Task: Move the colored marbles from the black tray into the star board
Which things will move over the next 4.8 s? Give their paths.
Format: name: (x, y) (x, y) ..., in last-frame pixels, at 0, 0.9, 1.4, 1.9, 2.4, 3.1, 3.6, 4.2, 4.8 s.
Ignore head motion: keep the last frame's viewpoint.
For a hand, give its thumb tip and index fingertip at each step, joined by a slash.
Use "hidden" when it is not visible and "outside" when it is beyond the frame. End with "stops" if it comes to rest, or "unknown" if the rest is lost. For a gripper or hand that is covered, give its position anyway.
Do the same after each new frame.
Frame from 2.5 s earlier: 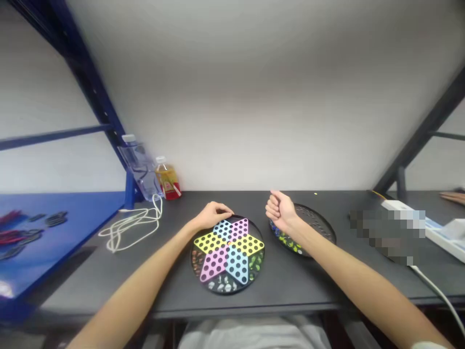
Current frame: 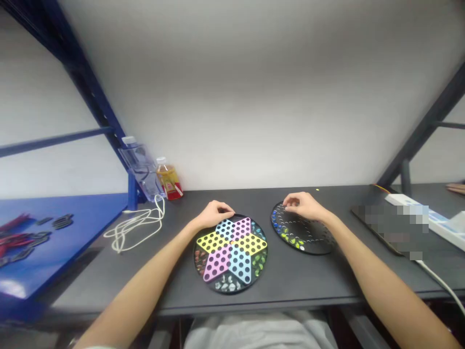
handful of dark blue marbles: (276, 220) (276, 220) (279, 219) (282, 212) (282, 216) (281, 212) (283, 212) (288, 206) (284, 210)
left hand: (234, 214)/(234, 215) (234, 213)/(235, 215) (224, 216)/(225, 217) (238, 212)/(239, 209) (233, 215)/(233, 216) stops
right hand: (288, 210)/(285, 208) (282, 196)/(281, 197) (270, 212)/(275, 215) (278, 199)/(281, 204) (272, 218)/(276, 219) (271, 209)/(282, 215) (273, 213)/(278, 219) (280, 197)/(286, 204) (275, 202)/(280, 210)

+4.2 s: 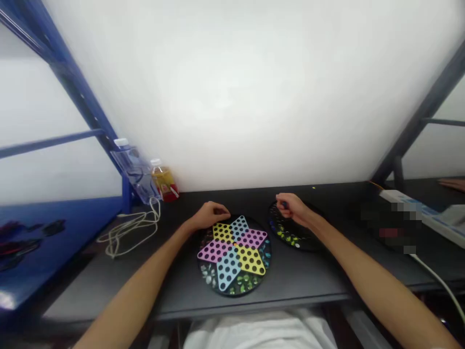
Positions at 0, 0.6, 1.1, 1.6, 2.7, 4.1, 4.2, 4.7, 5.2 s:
handful of dark blue marbles: (284, 206) (280, 209) (279, 214) (285, 200) (270, 201) (256, 227) stops
right hand: (276, 196)/(282, 203) (271, 201)/(276, 209) (270, 222)/(274, 222) (283, 190)/(280, 197) (266, 188)/(270, 198) (277, 212)/(278, 211) (285, 228)/(281, 223) (281, 207)/(280, 206) (280, 235)/(282, 233)

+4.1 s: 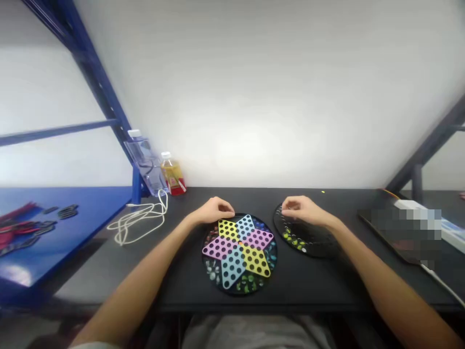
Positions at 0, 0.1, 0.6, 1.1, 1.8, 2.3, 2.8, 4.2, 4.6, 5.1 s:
handful of yellow marbles: (294, 240) (294, 240) (294, 240) (294, 240) (294, 240) (295, 238) (298, 226) (320, 224) (308, 222) (298, 226)
right hand: (285, 212)/(285, 212) (292, 230)/(287, 224) (289, 208)/(288, 207) (287, 236)/(289, 234) (281, 213)/(293, 220) (288, 232)/(293, 239) (288, 217)/(295, 225) (316, 216)/(310, 218) (297, 218)/(310, 230) (290, 229)/(295, 232)

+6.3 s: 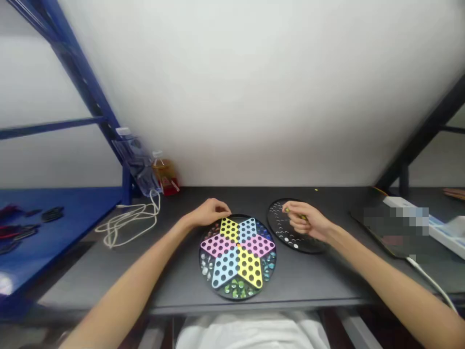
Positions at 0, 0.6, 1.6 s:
handful of yellow marbles: (299, 217) (251, 208) (241, 214)
right hand: (291, 209)/(287, 213) (243, 194)/(251, 205) (235, 202)/(241, 214)

